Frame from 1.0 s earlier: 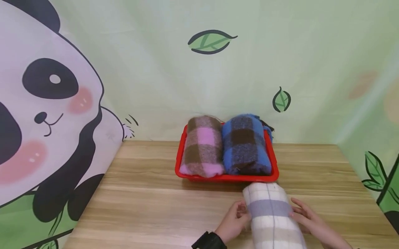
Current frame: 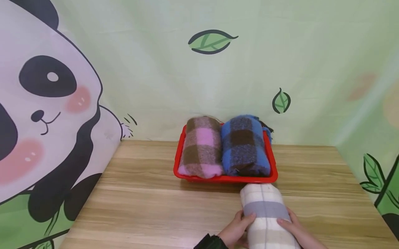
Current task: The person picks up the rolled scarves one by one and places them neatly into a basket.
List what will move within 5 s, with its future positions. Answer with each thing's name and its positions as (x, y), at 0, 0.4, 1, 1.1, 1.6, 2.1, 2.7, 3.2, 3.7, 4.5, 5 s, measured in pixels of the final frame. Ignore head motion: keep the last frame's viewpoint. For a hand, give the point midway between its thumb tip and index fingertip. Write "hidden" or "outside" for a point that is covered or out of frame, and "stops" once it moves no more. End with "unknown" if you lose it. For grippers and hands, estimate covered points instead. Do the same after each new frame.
rolled white plaid scarf: (267, 220) (263, 221) (248, 220) (246, 220) (241, 220) (242, 215) (239, 207) (235, 194) (232, 174) (226, 141) (225, 126)
left hand: (244, 205) (244, 208) (233, 206) (231, 206) (226, 204) (226, 199) (220, 190) (215, 176) (211, 157) (206, 134) (206, 119)
right hand: (273, 204) (268, 206) (255, 209) (253, 209) (248, 207) (249, 203) (246, 194) (243, 180) (240, 162) (236, 132) (232, 118)

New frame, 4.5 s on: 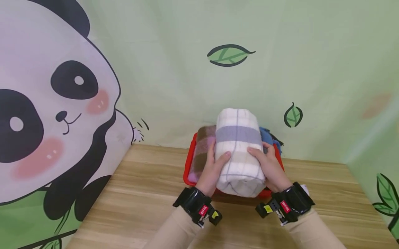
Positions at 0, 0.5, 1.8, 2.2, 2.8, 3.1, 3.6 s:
rolled white plaid scarf: (239, 150) (237, 135) (236, 141) stops
left hand: (219, 142) (219, 128) (220, 131) (221, 134) (222, 135) (221, 134) (219, 139)
right hand: (248, 142) (244, 128) (240, 135) (241, 138) (241, 140) (240, 138) (248, 141)

